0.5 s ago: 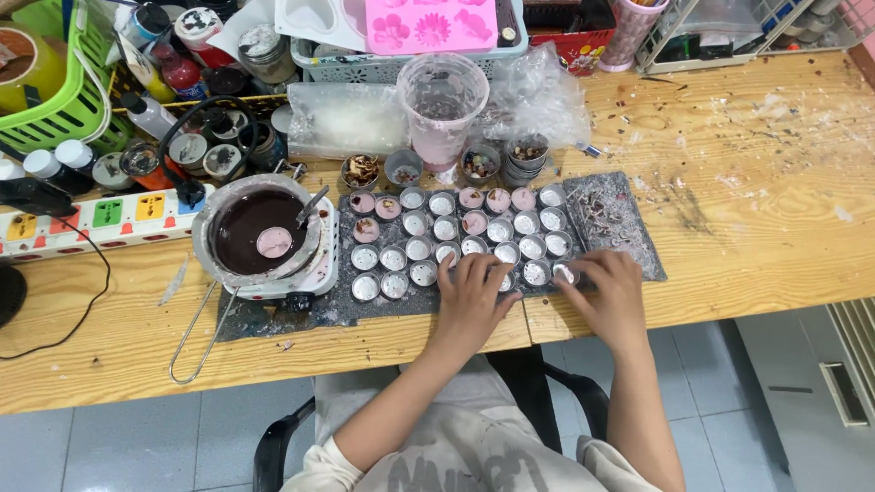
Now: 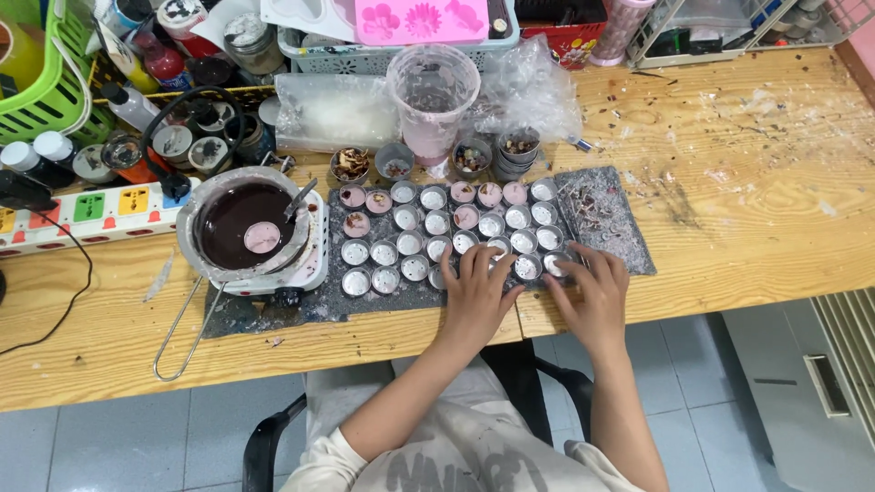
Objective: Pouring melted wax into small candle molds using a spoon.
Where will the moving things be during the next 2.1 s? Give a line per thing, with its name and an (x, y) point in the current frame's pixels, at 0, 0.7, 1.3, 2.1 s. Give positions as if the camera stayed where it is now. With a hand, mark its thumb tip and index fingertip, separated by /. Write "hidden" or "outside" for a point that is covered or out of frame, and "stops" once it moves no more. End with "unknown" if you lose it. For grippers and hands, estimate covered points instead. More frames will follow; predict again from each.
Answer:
left hand: (521, 291)/(510, 257) (516, 285)/(501, 262) (496, 289)/(483, 256) (499, 288)/(498, 272)
right hand: (548, 280)/(559, 268) (534, 279)/(536, 260) (508, 268)/(503, 259) (535, 250)/(532, 239)

